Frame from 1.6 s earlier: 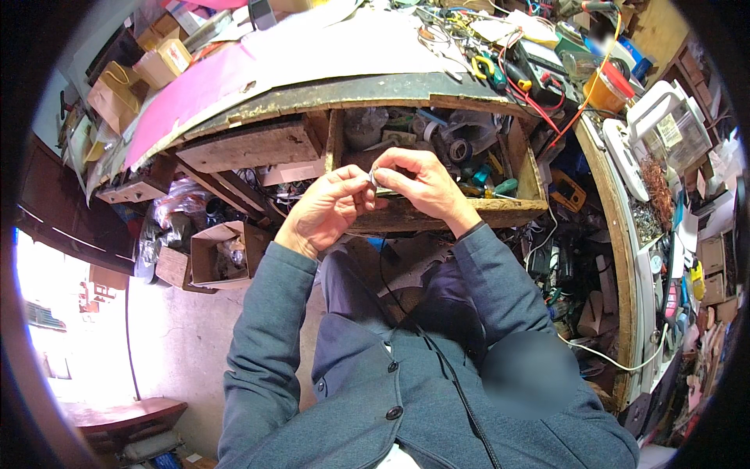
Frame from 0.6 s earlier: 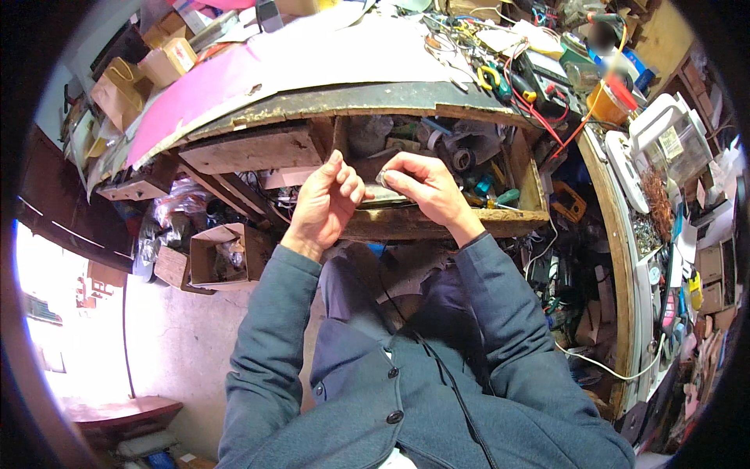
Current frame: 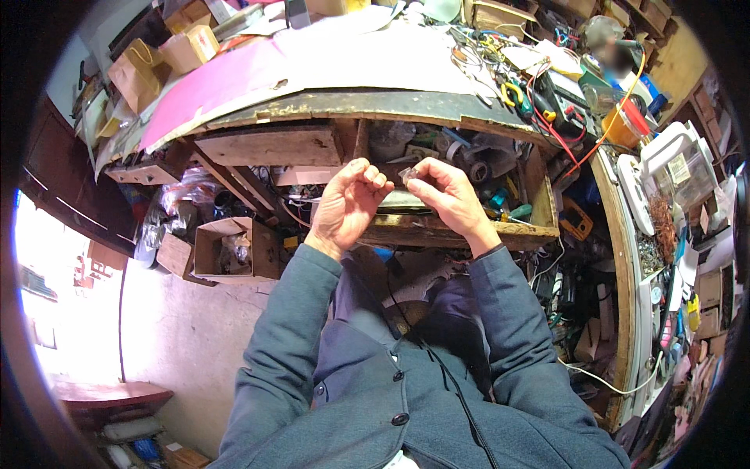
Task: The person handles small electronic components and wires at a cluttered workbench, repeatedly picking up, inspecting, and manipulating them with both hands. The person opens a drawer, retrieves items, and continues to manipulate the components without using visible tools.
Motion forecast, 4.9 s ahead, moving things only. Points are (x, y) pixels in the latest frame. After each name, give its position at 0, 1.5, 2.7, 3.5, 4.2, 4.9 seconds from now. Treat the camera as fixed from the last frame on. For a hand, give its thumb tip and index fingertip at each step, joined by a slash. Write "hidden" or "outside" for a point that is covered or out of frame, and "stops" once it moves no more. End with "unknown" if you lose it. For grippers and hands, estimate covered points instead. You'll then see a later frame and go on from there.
small clear plastic packet: (408, 175) (366, 238) (367, 239) (364, 241) (370, 243) (380, 232)
left hand: (356, 164)/(361, 170) (348, 237)/(348, 228) (348, 244)/(349, 236) (340, 238)/(356, 229) (346, 238)/(358, 230) (346, 248)/(359, 242)
right hand: (410, 182)/(412, 184) (374, 255)/(372, 227) (369, 255)/(367, 234) (369, 257)/(369, 234) (375, 257)/(378, 236) (384, 250)/(389, 230)

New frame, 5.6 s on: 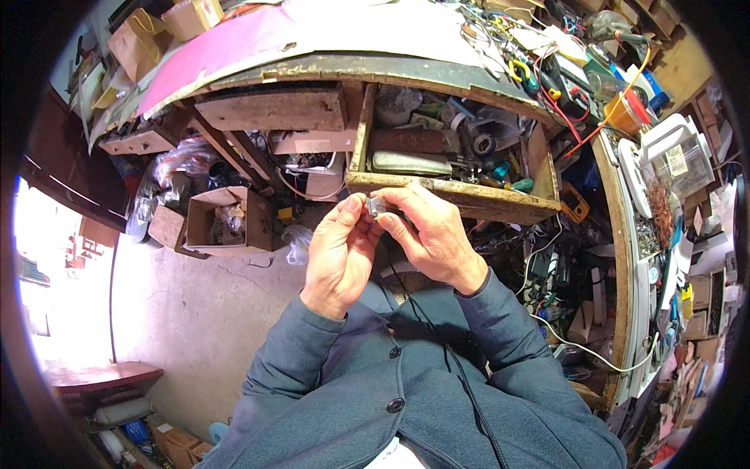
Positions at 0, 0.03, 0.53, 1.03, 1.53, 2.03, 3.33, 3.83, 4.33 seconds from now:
small clear plastic packet: (376, 205) (376, 205) (375, 207) (381, 199) (372, 206) (373, 207) (369, 212) (371, 203) (362, 219)
left hand: (347, 202)/(361, 197) (347, 202)/(361, 197) (348, 203)/(362, 198) (346, 203)/(358, 200) (349, 204)/(361, 199) (349, 206)/(359, 199) (342, 211)/(353, 205) (329, 212)/(340, 212) (335, 213)/(348, 211)
right hand: (382, 221)/(385, 198) (383, 222)/(385, 198) (382, 220)/(381, 199) (387, 214)/(387, 194) (377, 219)/(376, 201) (380, 220)/(376, 202) (376, 224)/(375, 204) (376, 218)/(376, 196) (369, 232)/(367, 210)

